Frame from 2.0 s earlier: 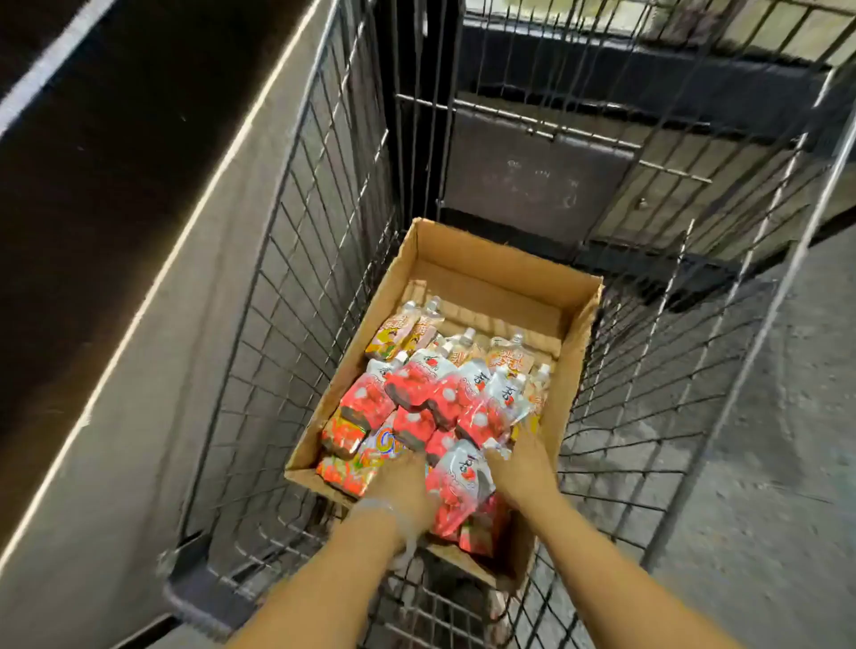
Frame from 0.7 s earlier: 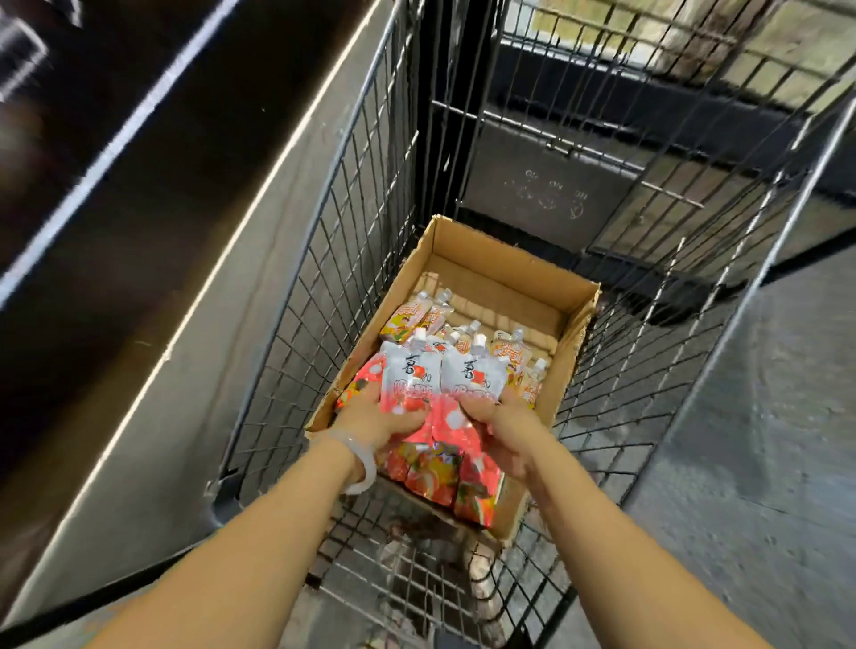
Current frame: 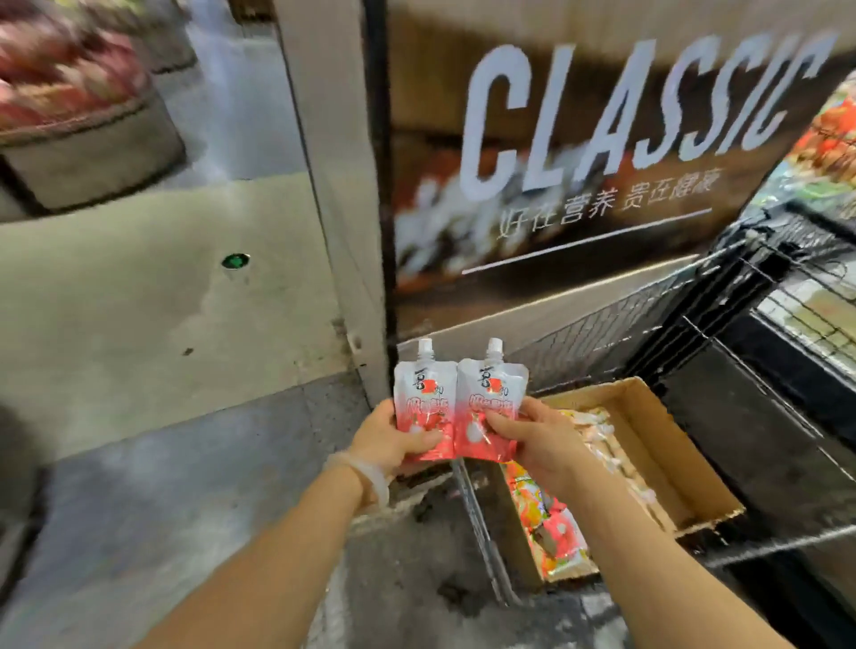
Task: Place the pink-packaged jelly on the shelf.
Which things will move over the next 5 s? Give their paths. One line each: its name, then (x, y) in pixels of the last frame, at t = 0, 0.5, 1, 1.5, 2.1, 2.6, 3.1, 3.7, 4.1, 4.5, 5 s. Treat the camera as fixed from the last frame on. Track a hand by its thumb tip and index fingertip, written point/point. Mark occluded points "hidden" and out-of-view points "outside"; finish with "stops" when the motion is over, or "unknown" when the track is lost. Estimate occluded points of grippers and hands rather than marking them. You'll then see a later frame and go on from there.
pink jelly pouch: (425, 405) outside hidden hidden hidden hidden hidden hidden hidden hidden hidden
pink jelly pouch: (490, 407) outside hidden hidden hidden hidden hidden hidden hidden hidden hidden
left hand: (442, 445)/(428, 415) outside unknown
right hand: (483, 423)/(481, 409) outside unknown

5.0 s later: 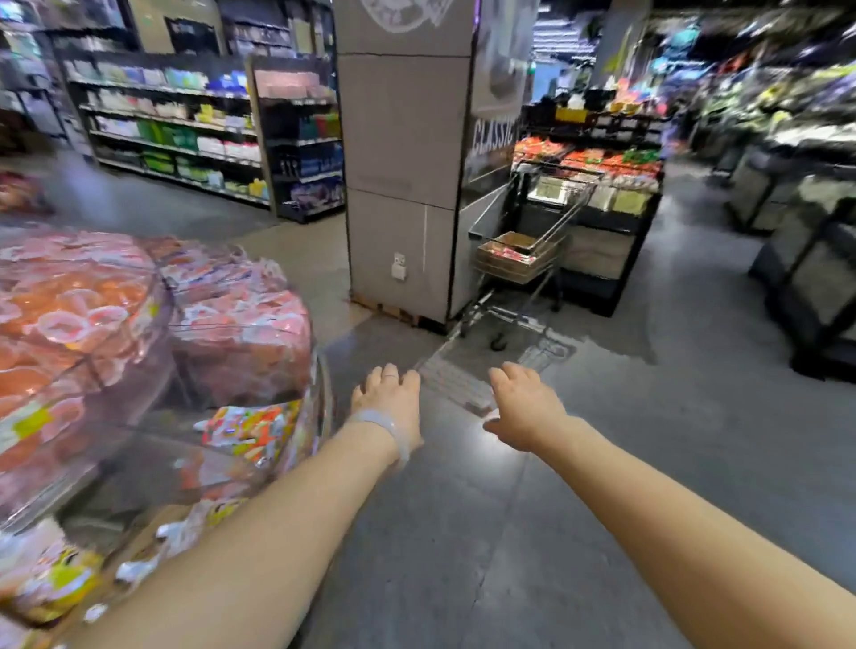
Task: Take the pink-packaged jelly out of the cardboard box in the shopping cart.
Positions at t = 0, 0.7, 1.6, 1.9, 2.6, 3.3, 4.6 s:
pink jelly pouch: hidden hidden hidden hidden (522, 251) (522, 241) (488, 193)
pink jelly pouch: hidden hidden hidden hidden (533, 257) (533, 245) (495, 193)
left hand: (424, 437)/(408, 371) (515, 277)/(507, 251) (516, 206)/(513, 196) (520, 213)/(519, 207) (521, 251)/(517, 252) (526, 242)/(522, 245) (496, 202)/(495, 193)
right hand: (482, 422)/(491, 375) (551, 279)/(550, 263) (538, 211)/(542, 204) (538, 216)/(541, 212) (526, 254)/(533, 263) (528, 244)/(531, 247) (498, 194)/(491, 194)

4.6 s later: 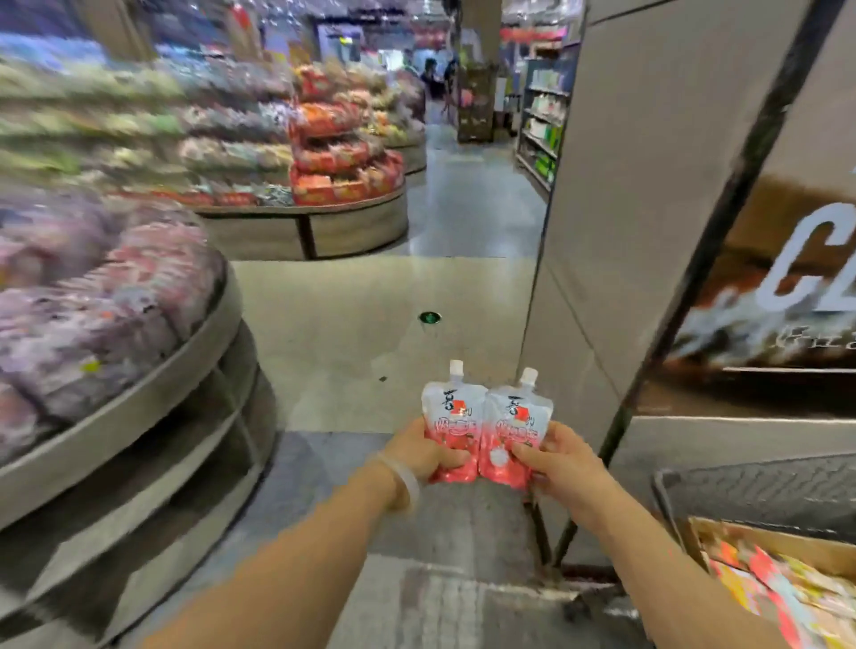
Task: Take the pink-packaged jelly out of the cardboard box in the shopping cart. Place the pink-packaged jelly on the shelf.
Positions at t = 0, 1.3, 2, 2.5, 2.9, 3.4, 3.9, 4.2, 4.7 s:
pink jelly pouch: (453, 428) hidden hidden outside outside outside outside outside outside
pink jelly pouch: (514, 435) outside outside outside outside outside outside outside outside
right hand: (505, 448)/(508, 427) outside outside outside unknown

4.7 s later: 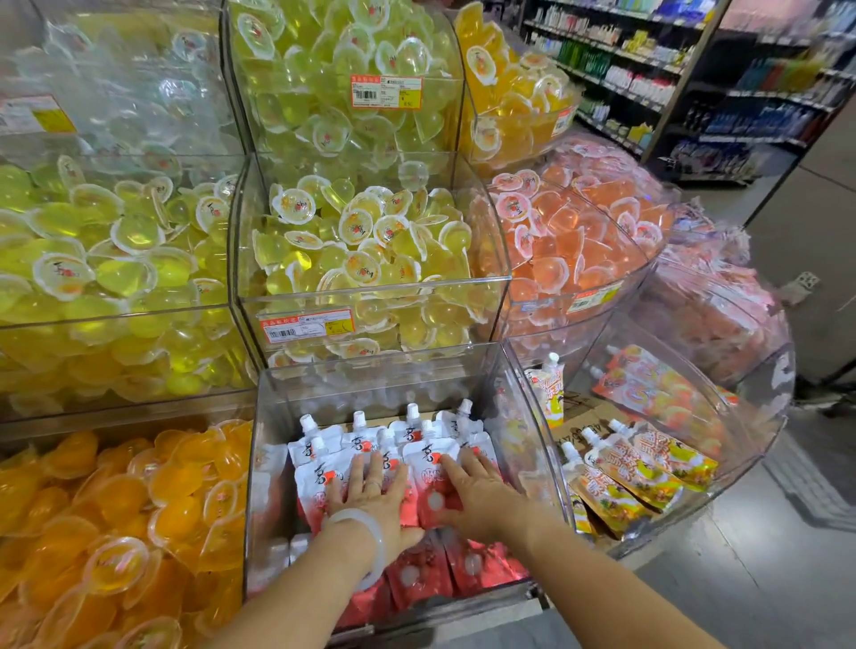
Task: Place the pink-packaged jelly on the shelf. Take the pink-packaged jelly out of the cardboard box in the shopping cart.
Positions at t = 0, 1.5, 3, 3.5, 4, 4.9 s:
left hand: (415, 524)/(406, 456) outside outside outside outside outside
right hand: (429, 511)/(444, 452) outside outside outside outside outside

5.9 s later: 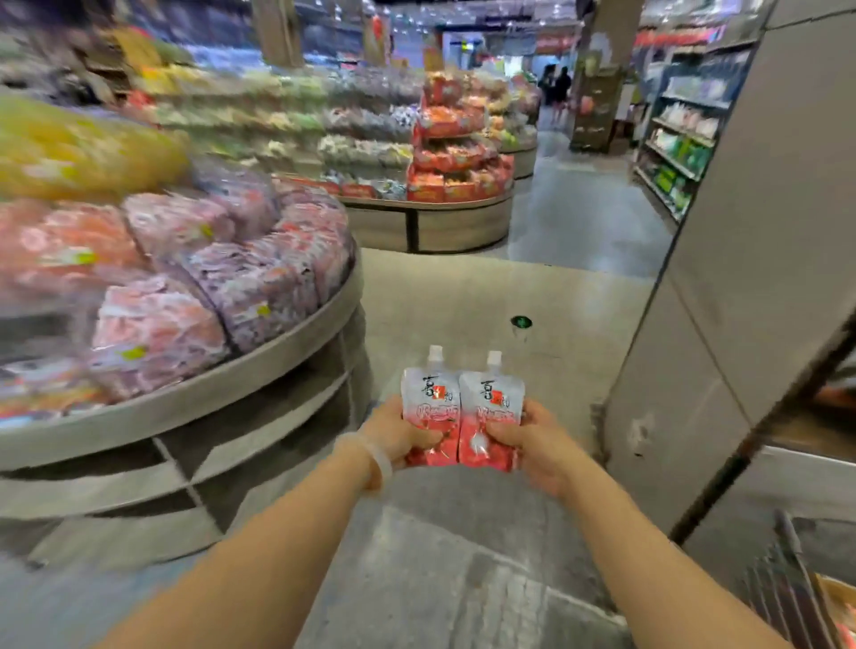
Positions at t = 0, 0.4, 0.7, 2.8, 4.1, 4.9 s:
pink jelly pouch: (431, 415) outside outside outside hidden hidden
pink jelly pouch: (490, 419) (45, 463) outside outside hidden hidden
left hand: (439, 443)/(447, 407) outside outside outside outside outside
right hand: (483, 433)/(479, 406) (41, 482)/(45, 452) outside outside outside outside

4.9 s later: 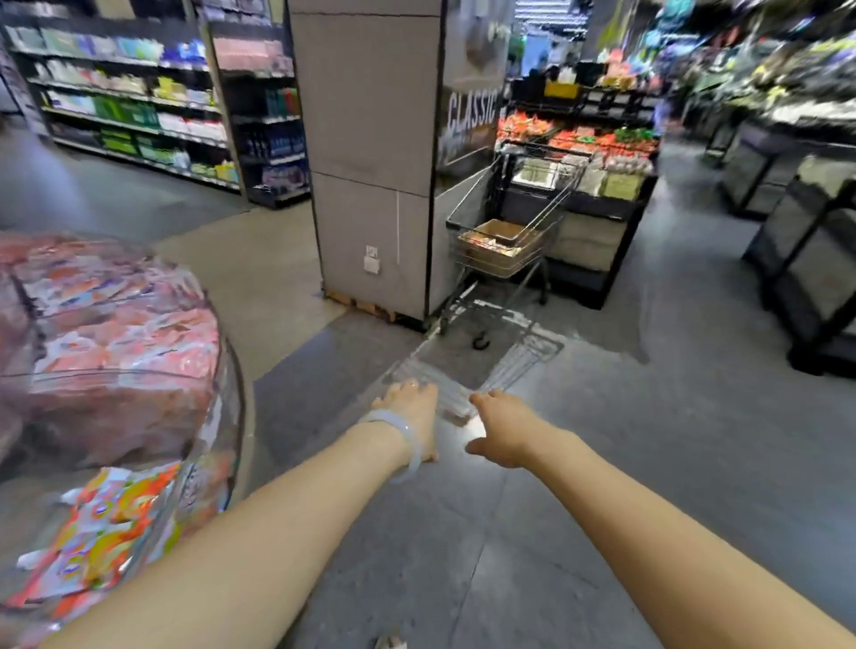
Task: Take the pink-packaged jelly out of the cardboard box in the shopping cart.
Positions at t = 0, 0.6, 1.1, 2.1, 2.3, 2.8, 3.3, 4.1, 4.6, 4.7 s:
pink jelly pouch: hidden hidden hidden (490, 228) (490, 228) (492, 238) (495, 245) (502, 192) (459, 193) (442, 195)
pink jelly pouch: hidden hidden hidden (507, 235) (507, 235) (509, 250) (503, 249) (514, 199) (476, 185) (458, 188)
left hand: (441, 448)/(428, 384) (477, 282)/(471, 258) (480, 222)/(474, 207) (492, 201)/(492, 198) (492, 212)/(492, 210) (496, 236)/(487, 236) (496, 245)/(488, 246) (508, 192)/(502, 198) (468, 192)/(458, 194) (452, 195)/(443, 194)
right hand: (463, 443)/(473, 400) (503, 282)/(511, 270) (492, 220)/(494, 214) (507, 201)/(512, 202) (507, 213)/(513, 215) (510, 246)/(517, 255) (498, 250)/(503, 250) (512, 201)/(514, 202) (474, 187)/(471, 186) (458, 191)/(455, 189)

